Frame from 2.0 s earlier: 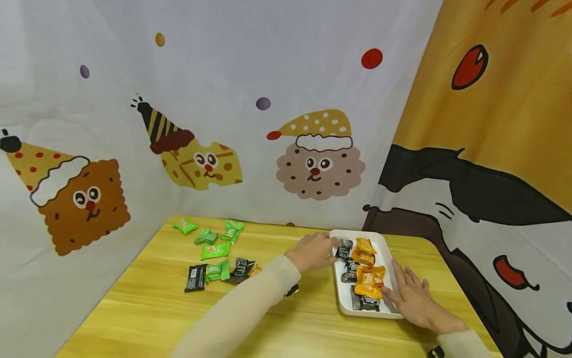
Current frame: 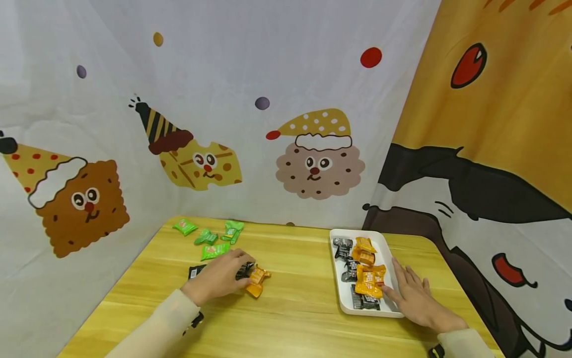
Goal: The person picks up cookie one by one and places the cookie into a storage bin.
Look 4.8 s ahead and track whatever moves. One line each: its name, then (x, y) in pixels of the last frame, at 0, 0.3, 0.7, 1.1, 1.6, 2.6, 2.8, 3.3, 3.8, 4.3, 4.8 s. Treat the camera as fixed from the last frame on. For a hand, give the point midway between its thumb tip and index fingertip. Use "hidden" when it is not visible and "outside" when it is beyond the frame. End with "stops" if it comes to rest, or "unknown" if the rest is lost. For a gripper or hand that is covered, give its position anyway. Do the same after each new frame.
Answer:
crumpled black cookie packet: (245, 271) (242, 270) (242, 272) (242, 274) (242, 273) (243, 272) (242, 271) (243, 264) (253, 261) (267, 260) (285, 262)
left hand: (254, 273) (248, 272) (245, 274) (244, 275) (245, 275) (248, 277) (248, 276) (250, 267) (259, 264) (273, 263) (291, 266)

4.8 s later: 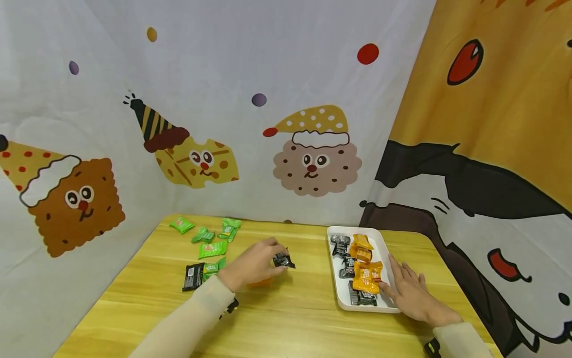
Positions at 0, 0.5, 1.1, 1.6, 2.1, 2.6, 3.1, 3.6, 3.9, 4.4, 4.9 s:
crumpled black cookie packet: (282, 260) (303, 261) (326, 261) (340, 261) (346, 263) (349, 266) (347, 267) (343, 264) stops
left hand: (288, 264) (310, 264) (334, 264) (348, 265) (354, 265) (356, 269) (352, 271) (332, 267) (312, 268) (282, 273) (264, 278)

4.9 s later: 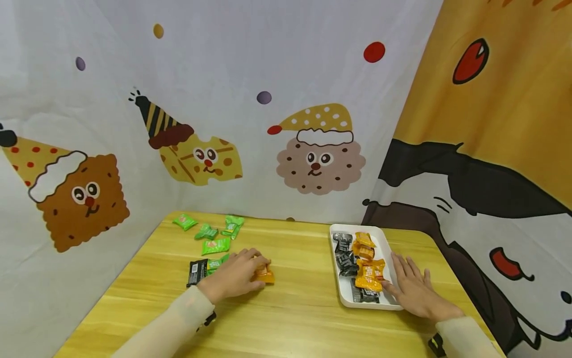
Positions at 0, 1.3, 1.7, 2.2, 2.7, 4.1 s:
orange cookie packet: (264, 273) (264, 271) (263, 269) (268, 268) (276, 264) (329, 257)
left hand: (268, 275) (267, 275) (265, 273) (270, 271) (278, 267) (334, 256)

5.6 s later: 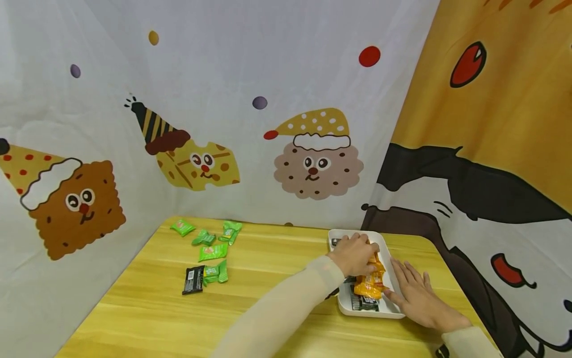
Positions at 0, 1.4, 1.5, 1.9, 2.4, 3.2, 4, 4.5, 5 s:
left hand: (380, 262) (357, 266) (351, 266) (324, 268) (277, 274) (225, 274) (221, 275) stops

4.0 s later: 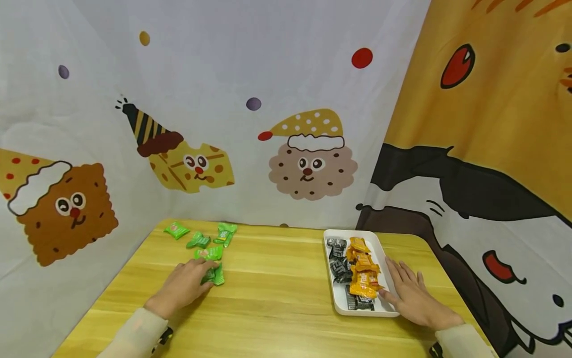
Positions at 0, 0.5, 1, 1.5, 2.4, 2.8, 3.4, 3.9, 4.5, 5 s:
green cookie packet: (214, 274) (213, 275) (214, 275) (219, 275) (236, 274) (251, 273) (265, 271) (279, 267) (298, 258) (318, 251)
left hand: (217, 277) (216, 277) (216, 277) (220, 278) (240, 274) (254, 272) (268, 271) (283, 267) (302, 257) (323, 251)

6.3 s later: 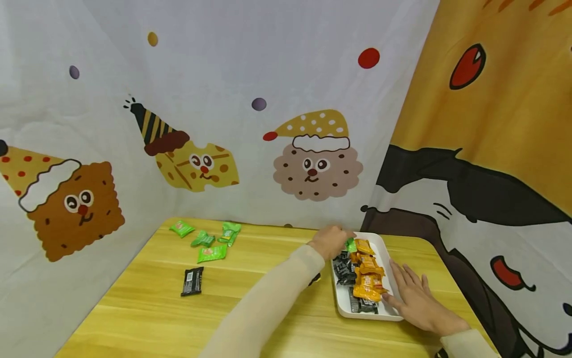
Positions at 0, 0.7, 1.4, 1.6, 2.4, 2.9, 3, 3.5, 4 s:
left hand: (353, 244) (348, 243) (307, 250) (289, 255) (220, 265) (200, 275) stops

